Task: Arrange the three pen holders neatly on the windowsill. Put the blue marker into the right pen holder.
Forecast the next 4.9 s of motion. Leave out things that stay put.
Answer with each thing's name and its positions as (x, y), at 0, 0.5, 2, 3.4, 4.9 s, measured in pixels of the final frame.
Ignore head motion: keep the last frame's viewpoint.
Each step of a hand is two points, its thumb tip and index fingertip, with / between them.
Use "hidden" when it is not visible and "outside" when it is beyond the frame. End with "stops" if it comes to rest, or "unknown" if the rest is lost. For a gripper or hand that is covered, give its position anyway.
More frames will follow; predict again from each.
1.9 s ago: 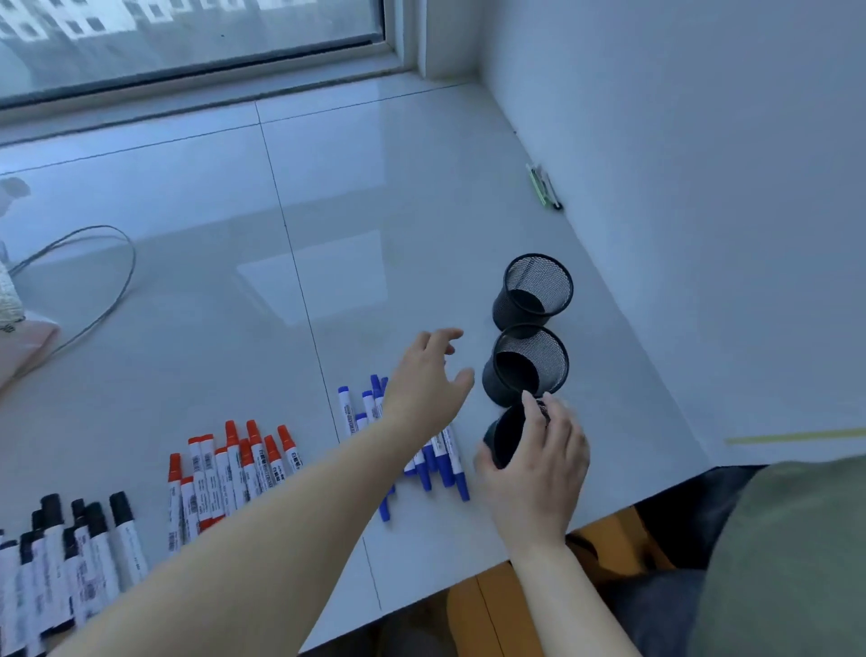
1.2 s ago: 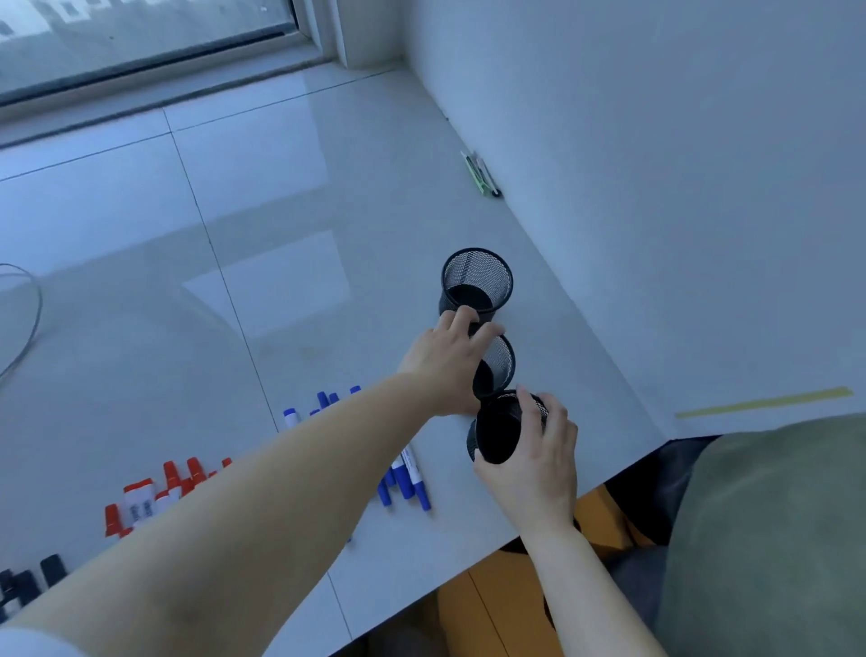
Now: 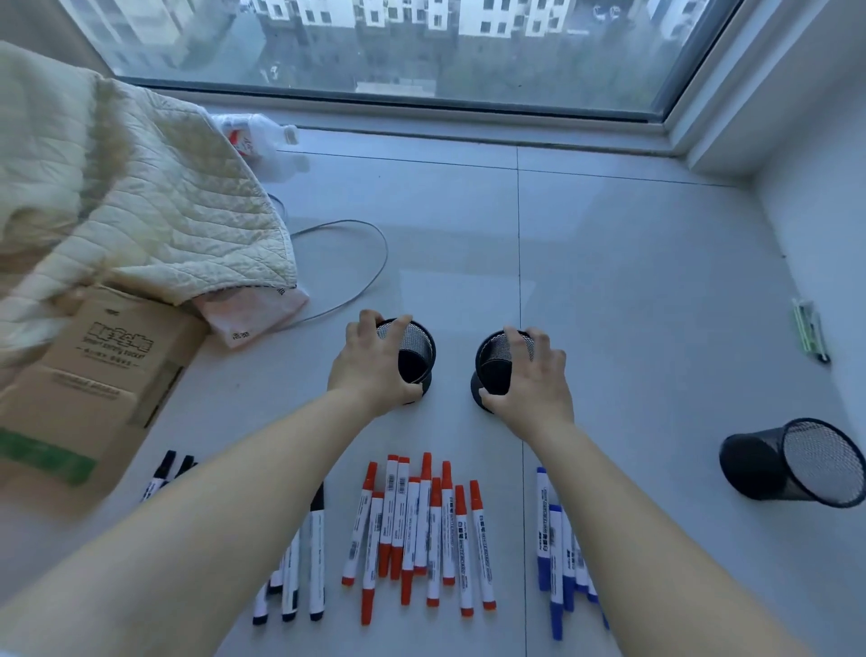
black mesh pen holder: (792, 463) (792, 463) (617, 395) (631, 415) (631, 415)
bunch of blue-capped markers: (549, 545) (549, 545) (549, 545) (539, 529) (639, 316)
bunch of blue-capped markers: (626, 584) (626, 584) (626, 584) (630, 533) (698, 370)
left hand: (419, 381)/(405, 315) (500, 466)/(508, 435) (516, 494)/(518, 438) (539, 527)/(516, 514) (663, 298)/(666, 324)
right hand: (480, 385)/(509, 326) (622, 398)/(658, 354) (602, 410)/(626, 355) (632, 546)/(645, 545) (662, 349)/(652, 363)

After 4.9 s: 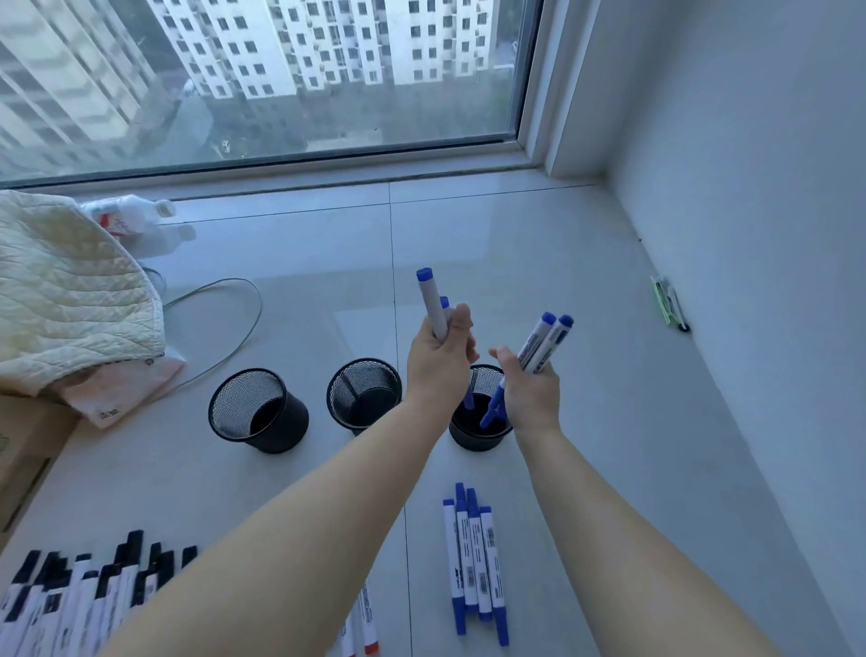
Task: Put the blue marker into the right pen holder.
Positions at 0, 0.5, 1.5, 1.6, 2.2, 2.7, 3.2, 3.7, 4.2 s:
bunch of blue-capped markers: (441, 325) (446, 392) (467, 411) (467, 411) (467, 411) hidden hidden hidden hidden
bunch of blue-capped markers: (529, 363) (519, 395) (507, 412) (507, 412) (507, 412) (507, 412) hidden hidden hidden
bunch of blue-capped markers: (459, 558) (459, 558) (459, 558) (456, 553) (427, 543) (438, 426) (428, 370) (454, 394) (460, 409)
bunch of blue-capped markers: (487, 566) (487, 566) (487, 566) (486, 560) (508, 544) (545, 418) (533, 398) (528, 403) (503, 412)
left hand: (463, 304)/(469, 327) (472, 374)/(468, 393) (458, 519)/(433, 501) (466, 527)/(436, 509) (435, 537)/(430, 556) (462, 417)/(458, 445) (443, 337)/(442, 380) (468, 360)/(475, 380) (465, 391)/(455, 377)
right hand: (497, 350)/(497, 364) (498, 384)/(505, 391) (506, 522)/(506, 516) (489, 534)/(500, 529) (498, 545)/(499, 545) (524, 372)/(523, 412) (519, 367)/(508, 388) (522, 390)/(525, 373) (522, 396)/(510, 379)

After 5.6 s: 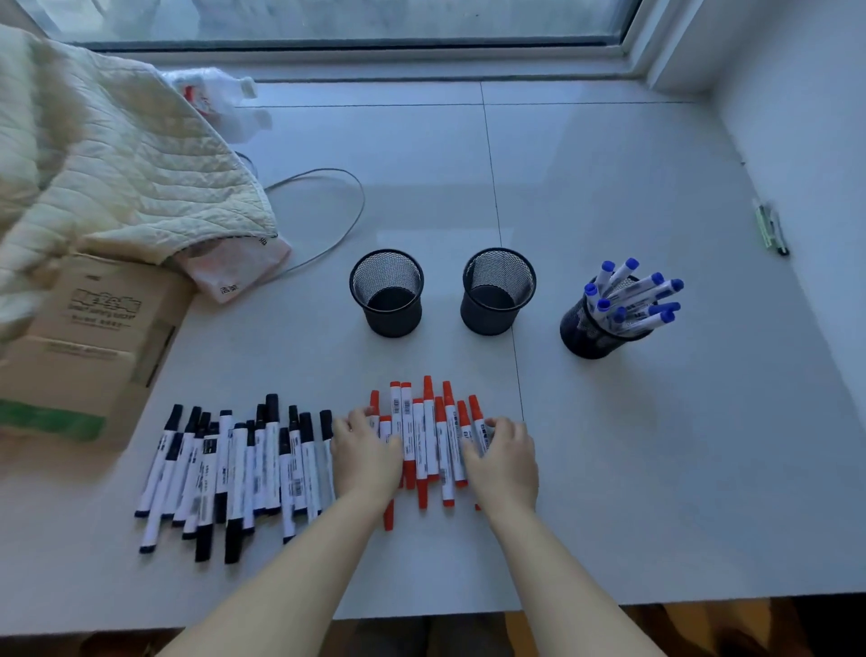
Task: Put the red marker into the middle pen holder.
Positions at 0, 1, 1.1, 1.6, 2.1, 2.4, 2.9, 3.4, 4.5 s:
bunch of red-capped markers: (380, 444) (375, 438) (381, 431) (441, 309) (438, 242) (458, 217) (472, 285) (476, 314) (483, 323)
bunch of red-capped markers: (472, 433) (491, 423) (507, 424) (572, 266) (533, 251) (524, 277) (525, 305) (524, 316) (519, 322)
bunch of red-capped markers: (437, 440) (437, 440) (437, 440) (437, 440) (437, 440) (437, 440) (437, 440) (437, 440) (444, 421)
left hand: (390, 430)/(362, 409) (378, 425)/(366, 427) (386, 415)/(375, 421) (458, 284)/(459, 316) (456, 198)/(452, 242) (479, 178)/(468, 216) (488, 252)/(495, 284) (489, 293)/(489, 288) (426, 418)/(385, 405)
right hand: (467, 433)/(489, 417) (483, 443)/(489, 445) (495, 444)/(499, 449) (539, 254)/(542, 267) (506, 231)/(505, 246) (499, 275)/(505, 273) (515, 278)/(516, 292) (521, 287)/(531, 286) (447, 433)/(459, 419)

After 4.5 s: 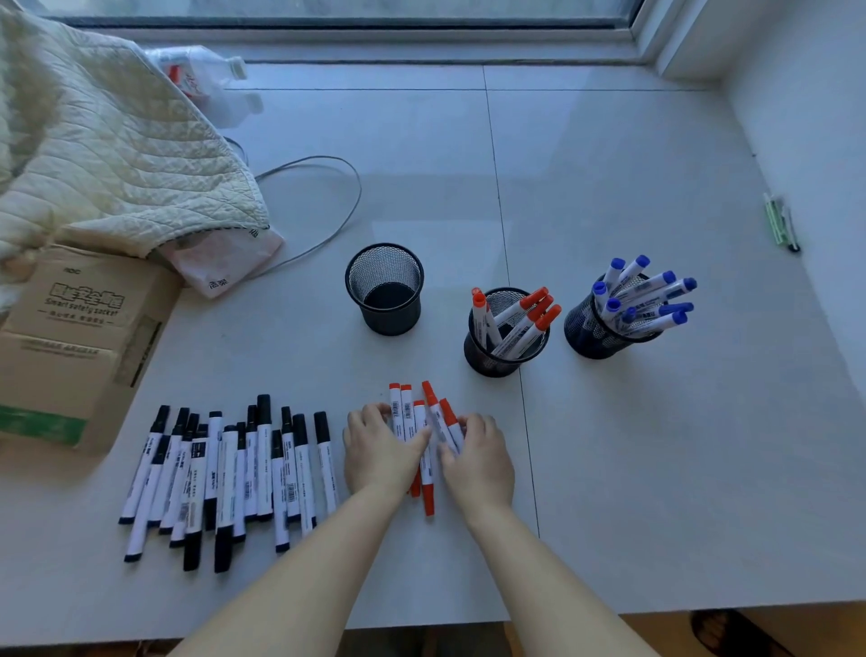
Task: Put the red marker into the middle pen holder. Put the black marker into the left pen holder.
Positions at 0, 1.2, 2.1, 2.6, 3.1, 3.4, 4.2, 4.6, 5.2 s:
bunch of red-capped markers: (407, 433) (456, 345) (461, 277) (494, 298) (504, 337) (513, 320) (522, 325) hidden hidden
bunch of red-capped markers: (444, 424) (591, 302) (559, 326) (559, 333) (556, 331) (562, 319) (561, 329) hidden hidden
left hand: (425, 420)/(383, 406) (475, 335)/(460, 348) (480, 242)/(475, 265) (503, 270)/(501, 287) (511, 317)/(505, 316) (530, 302)/(521, 307) (517, 316)/(507, 295) (419, 416)/(423, 399) (257, 482)/(258, 460)
right hand: (446, 436)/(459, 421) (558, 279)/(543, 326) (547, 315)/(561, 311) (550, 324)/(550, 323) (554, 307)/(549, 319) (563, 302)/(558, 287) (565, 347)/(582, 302) (486, 435)/(484, 396) (341, 476)/(344, 453)

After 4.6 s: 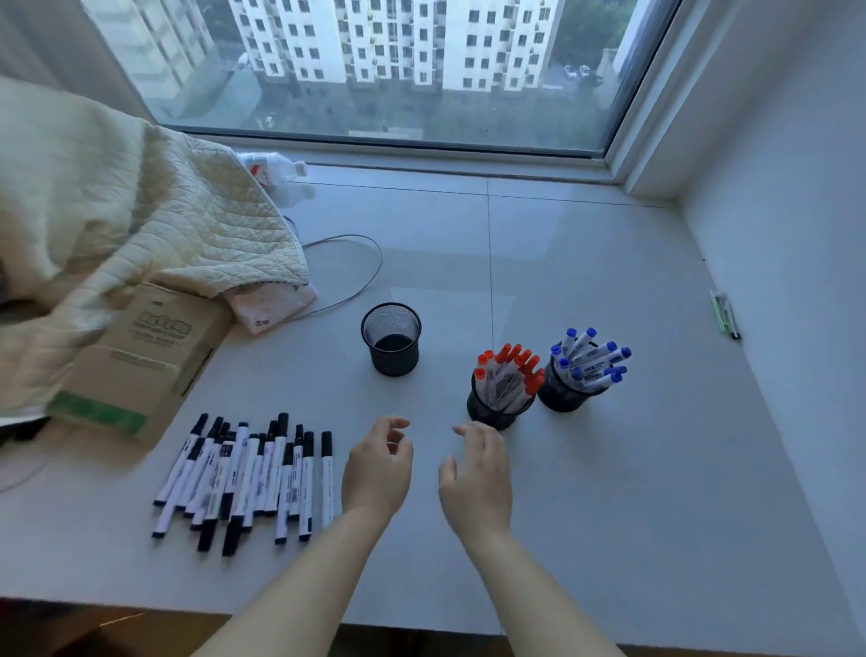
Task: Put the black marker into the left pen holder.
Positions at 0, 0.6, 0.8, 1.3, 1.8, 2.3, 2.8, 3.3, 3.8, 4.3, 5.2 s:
bunch of black-capped markers: (269, 471) (269, 471) (269, 471) (281, 459) (301, 451) (310, 448) (332, 430) (333, 316) (337, 264) (357, 308) (366, 335)
bunch of black-capped markers: (306, 485) (306, 485) (306, 485) (318, 469) (337, 462) (361, 457) (386, 443) (419, 280) (411, 314) (407, 336) (401, 348)
left hand: (402, 435)/(408, 422) (267, 484)/(270, 468) (264, 477)/(260, 456) (291, 475)/(271, 446) (307, 472)/(279, 437) (302, 467)/(288, 450) (328, 447)/(323, 448) (351, 327)/(332, 341) (364, 266)/(351, 282) (387, 307)/(369, 327) (383, 326)/(366, 304)
right hand: (453, 454)/(455, 424) (335, 485)/(340, 468) (317, 474)/(337, 454) (311, 471)/(341, 441) (329, 456)/(357, 437) (362, 463)/(372, 457) (374, 439)/(378, 439) (407, 270)/(408, 276) (400, 306)/(404, 307) (401, 323)/(403, 328) (417, 321)/(409, 320)

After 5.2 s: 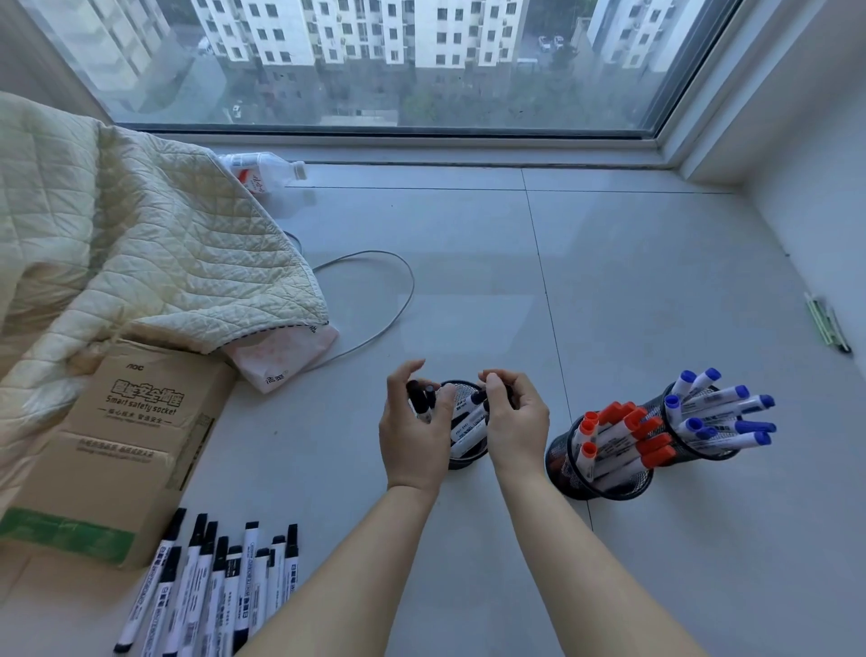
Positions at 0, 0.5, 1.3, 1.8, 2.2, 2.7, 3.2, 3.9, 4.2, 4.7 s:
bunch of black-capped markers: (234, 589) (234, 589) (234, 589) (249, 575) (269, 567) (292, 550) (362, 479) (372, 385) (398, 377) (412, 397)
bunch of black-capped markers: (275, 576) (275, 576) (275, 576) (293, 586) (338, 560) (387, 561) (469, 453) (480, 412) (500, 413) (494, 430)
left hand: (447, 387)/(429, 365) (436, 399)/(424, 362) (239, 594)/(217, 565) (259, 589)/(219, 557) (279, 587)/(245, 554) (277, 581)/(269, 565) (376, 497)/(359, 515) (406, 376)/(401, 402) (431, 366)/(427, 392) (447, 381)/(435, 404)
right hand: (489, 375)/(481, 376) (483, 378)/(483, 359) (273, 580)/(300, 542) (271, 595)/(312, 533) (340, 578)/(349, 553) (378, 579)/(384, 577) (434, 431)/(449, 455) (448, 392)/(470, 371) (478, 398)/(500, 388) (473, 415)/(482, 405)

